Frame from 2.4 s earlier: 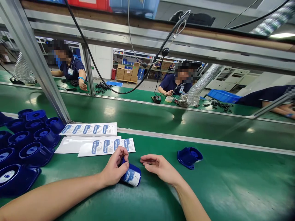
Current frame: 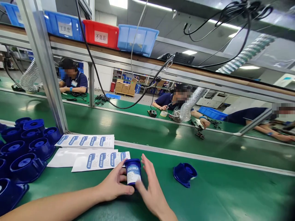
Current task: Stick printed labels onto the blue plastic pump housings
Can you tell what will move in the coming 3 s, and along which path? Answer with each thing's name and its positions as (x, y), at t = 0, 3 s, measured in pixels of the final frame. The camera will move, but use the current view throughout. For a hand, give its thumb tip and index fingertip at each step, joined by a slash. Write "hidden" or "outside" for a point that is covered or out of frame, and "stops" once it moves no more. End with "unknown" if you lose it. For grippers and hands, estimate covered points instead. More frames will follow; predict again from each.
blue plastic pump housing: (133, 171) (168, 165)
blue and white printed label: (93, 161) (108, 196)
left hand: (133, 193)/(126, 155) (139, 190)/(135, 171)
right hand: (133, 180)/(139, 157) (127, 199)/(125, 178)

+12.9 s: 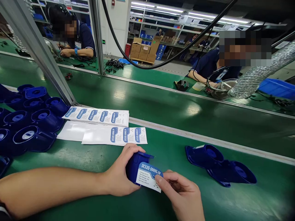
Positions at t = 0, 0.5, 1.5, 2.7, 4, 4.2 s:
blue plastic pump housing: (137, 168) (140, 172) (142, 178) (145, 170) (146, 175) (145, 175)
blue and white printed label: (149, 177) (151, 181) (149, 189) (149, 174) (149, 180) (149, 179)
left hand: (143, 184)/(146, 154) (142, 186)/(150, 161) (144, 190)/(153, 168) (142, 179)/(147, 160) (147, 187)/(142, 170) (147, 186)/(143, 171)
right hand: (155, 175)/(158, 183) (151, 172)/(153, 155) (145, 178)/(153, 169) (144, 181)/(150, 162) (148, 192)/(151, 170) (148, 191)/(151, 169)

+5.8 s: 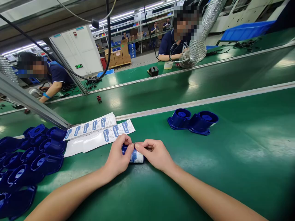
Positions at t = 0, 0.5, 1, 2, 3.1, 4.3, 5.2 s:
blue plastic pump housing: (133, 154) (133, 153) (132, 155) (132, 156) (131, 163) (131, 144) (131, 147)
blue and white printed label: (136, 157) (135, 154) (133, 157) (132, 156) (133, 166) (127, 149) (126, 151)
left hand: (133, 143)/(130, 146) (128, 139)/(129, 143) (127, 140)/(128, 144) (123, 147)/(128, 148) (125, 154)/(128, 152) (130, 157)/(123, 132) (129, 153)/(121, 132)
right hand: (134, 147)/(138, 152) (130, 163)/(138, 152) (130, 145)/(136, 151) (125, 163)/(126, 152) (142, 152)/(139, 144) (130, 155)/(132, 141) (128, 161)/(129, 148)

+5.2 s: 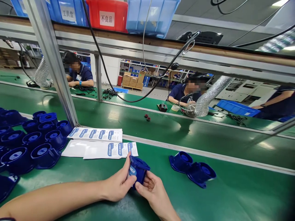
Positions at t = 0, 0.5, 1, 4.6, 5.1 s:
blue plastic pump housing: (138, 171) (138, 175) (136, 177) (162, 158) (162, 158)
blue and white printed label: (132, 174) (134, 180) (130, 181) hidden hidden
blue and white printed label: (112, 150) (112, 150) (112, 150) (137, 148) (140, 143)
left hand: (135, 176)/(130, 151) (134, 171)/(138, 156) (137, 184)/(137, 163) (127, 201)/(139, 202) (134, 195)/(131, 160)
right hand: (135, 185)/(134, 171) (142, 187)/(137, 171) (136, 189)/(134, 172) (144, 164)/(140, 152) (140, 181)/(142, 151)

